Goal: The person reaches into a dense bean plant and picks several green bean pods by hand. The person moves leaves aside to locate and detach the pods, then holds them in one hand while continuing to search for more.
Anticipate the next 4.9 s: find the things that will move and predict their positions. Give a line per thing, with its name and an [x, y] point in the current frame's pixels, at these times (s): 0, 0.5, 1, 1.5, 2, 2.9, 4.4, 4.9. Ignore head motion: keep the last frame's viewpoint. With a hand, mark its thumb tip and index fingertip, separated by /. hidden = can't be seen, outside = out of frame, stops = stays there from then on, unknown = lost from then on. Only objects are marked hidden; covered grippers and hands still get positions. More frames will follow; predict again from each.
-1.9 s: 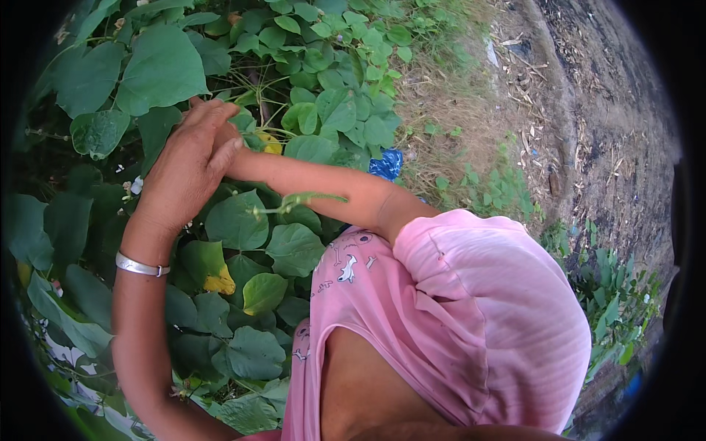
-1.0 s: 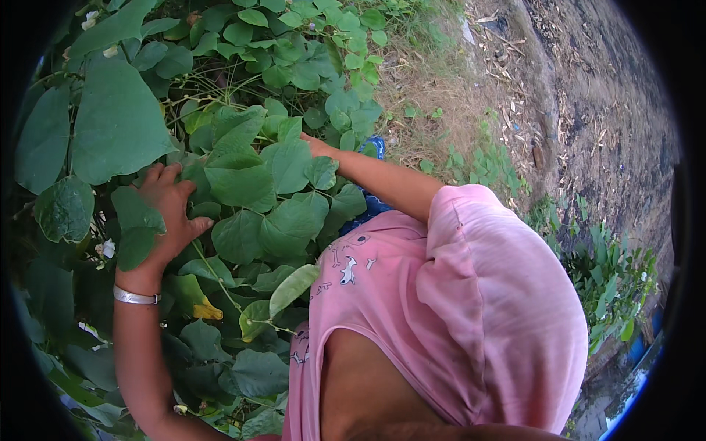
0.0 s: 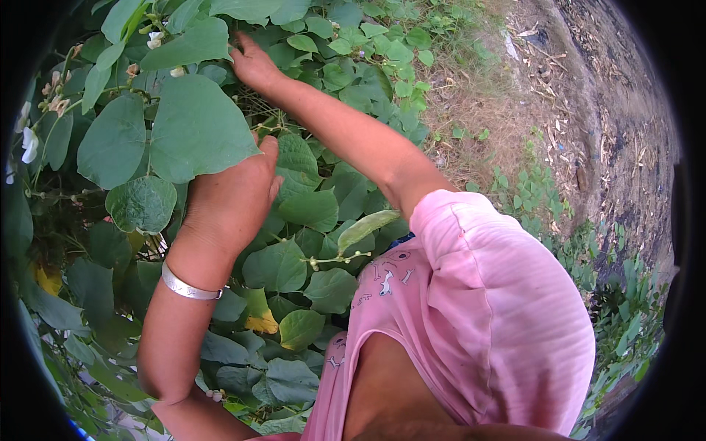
left hand: [266, 184]/[263, 148] [141, 157]/[128, 147] [134, 192]/[119, 177] [138, 210]/[117, 191] [141, 214]/[118, 194] [145, 211]/[121, 192] [152, 213]/[124, 189] [154, 226]/[128, 203]
right hand: [225, 51]/[239, 33] [151, 135]/[156, 124] [192, 1]/outside [94, 123]/[97, 97] [98, 122]/[101, 88] [110, 130]/[99, 94] unknown

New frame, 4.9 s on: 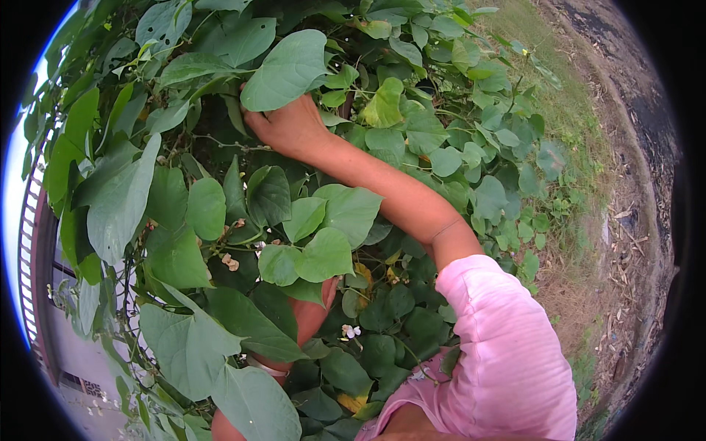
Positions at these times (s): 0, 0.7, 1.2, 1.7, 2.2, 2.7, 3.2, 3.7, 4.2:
left hand: [329, 284]/[325, 256] [309, 410]/[291, 398] outside outside outside [393, 437]/outside [455, 388]/[440, 392] [445, 435]/[441, 436] outside
right hand: [245, 108]/[247, 91] [369, 308]/[344, 286] outside outside outside [338, 406]/[338, 403] [356, 437]/outside outside outside

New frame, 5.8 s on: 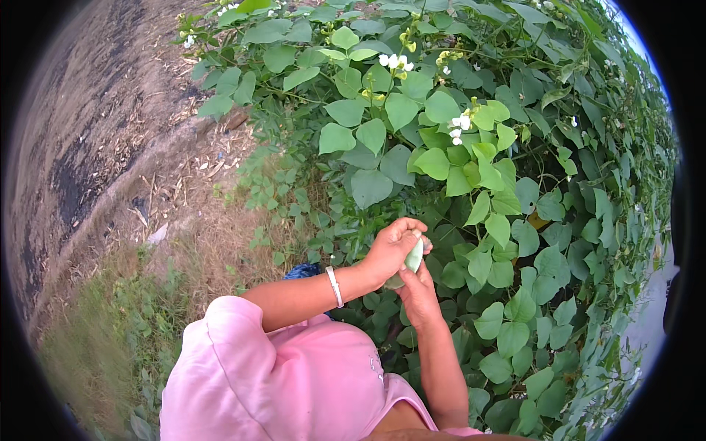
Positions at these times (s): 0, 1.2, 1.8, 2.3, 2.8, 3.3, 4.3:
broad pale green bean pod: [414, 257] [391, 295] [382, 301] [387, 304] hidden hidden [421, 267]
left hand: [418, 228]/[423, 226] [397, 114]/[379, 101] [380, 81]/[367, 91] [427, 54]/[406, 58] [472, 37]/[442, 44] [480, 35]/[447, 43] [388, 78]/[395, 85]
right hand: [400, 266]/[404, 245] [382, 302]/[376, 290] [373, 308]/[370, 297] [378, 311]/[374, 301] [372, 312]/[367, 303] [368, 313]/[365, 309] [416, 279]/[419, 265]

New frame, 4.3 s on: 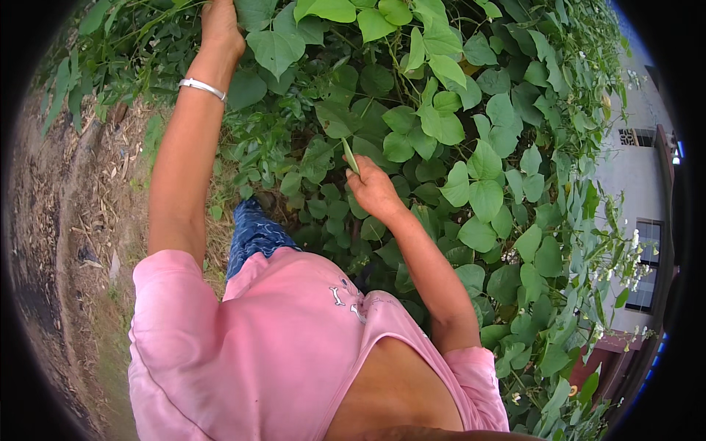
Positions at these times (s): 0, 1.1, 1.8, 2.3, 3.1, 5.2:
broad pale green bean pod: [351, 158] [396, 152] [542, 167] [562, 220] [557, 211] [495, 175]
left hand: outside [405, 110]/[404, 115] [448, 64]/[453, 76] [387, 117]/[384, 116] [501, 68]/[496, 66] outside
right hand: [351, 173]/[348, 156] [409, 165]/[406, 147] [558, 150]/[555, 136] [567, 214]/[565, 199] [560, 205]/[562, 193] [487, 173]/[490, 163]

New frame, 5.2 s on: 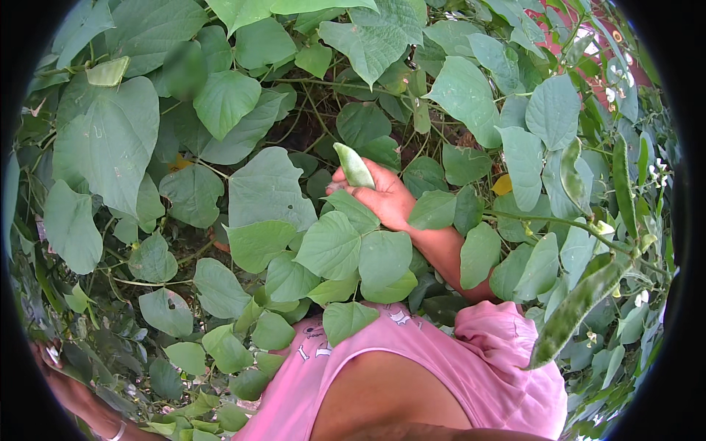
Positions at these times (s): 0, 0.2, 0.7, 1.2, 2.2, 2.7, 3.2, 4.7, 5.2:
broad pale green bean pod: [355, 170] [350, 172] [353, 191] [376, 202] [372, 188] [371, 193] [358, 215] [395, 161] [341, 115]
curved flat green bean pod: hidden hidden [319, 243] [354, 231] [362, 199] [364, 202] [353, 224] hidden [323, 126]
right hand: [347, 191]/[334, 172] [342, 195]/[326, 177] [357, 187]/[309, 162] [357, 229]/[342, 211] [347, 216]/[347, 202] [358, 220]/[353, 210] [355, 245]/[343, 233] [374, 168]/[361, 143] [303, 141]/[294, 115]

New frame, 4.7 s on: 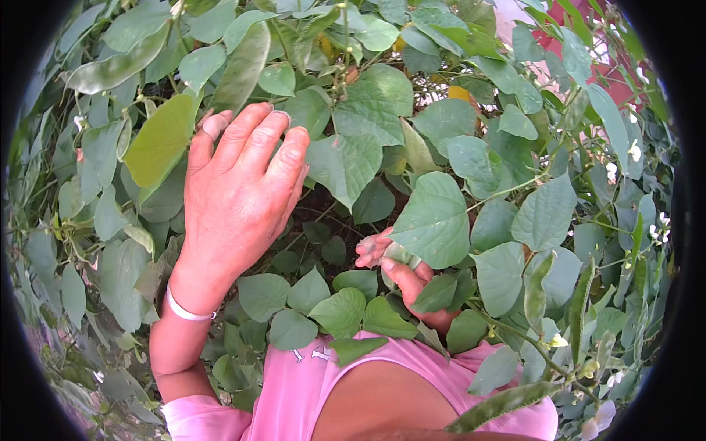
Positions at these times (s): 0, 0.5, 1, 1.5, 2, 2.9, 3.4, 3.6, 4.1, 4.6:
broad pale green bean pod: [402, 256] [352, 225] [349, 175] [347, 205] [339, 210] [326, 224] [314, 232] [312, 235] [310, 235] [311, 243]
curved flat green bean pod: hidden [337, 235] [323, 191] [327, 221] [320, 226] [313, 235] [304, 241] [303, 243] [301, 244] [302, 249]
left hand: [284, 168]/[294, 134] [166, 184]/[155, 153] [247, 86]/[240, 50] [256, 40]/[228, 42] [239, 45]/[230, 50] [267, 16]/[271, 5] [286, 38]/[306, 22] [280, 37]/[292, 26] [252, 92]/[266, 78] [243, 80]/[255, 72]
right hand: [384, 263]/[372, 242] [322, 249]/[313, 226] [307, 194]/[298, 162] [316, 224]/[302, 198] [311, 231]/[297, 210] [303, 249]/[290, 228] [296, 254]/[284, 236] [296, 256]/[282, 240] [296, 255]/[281, 242] [295, 264]/[284, 250]

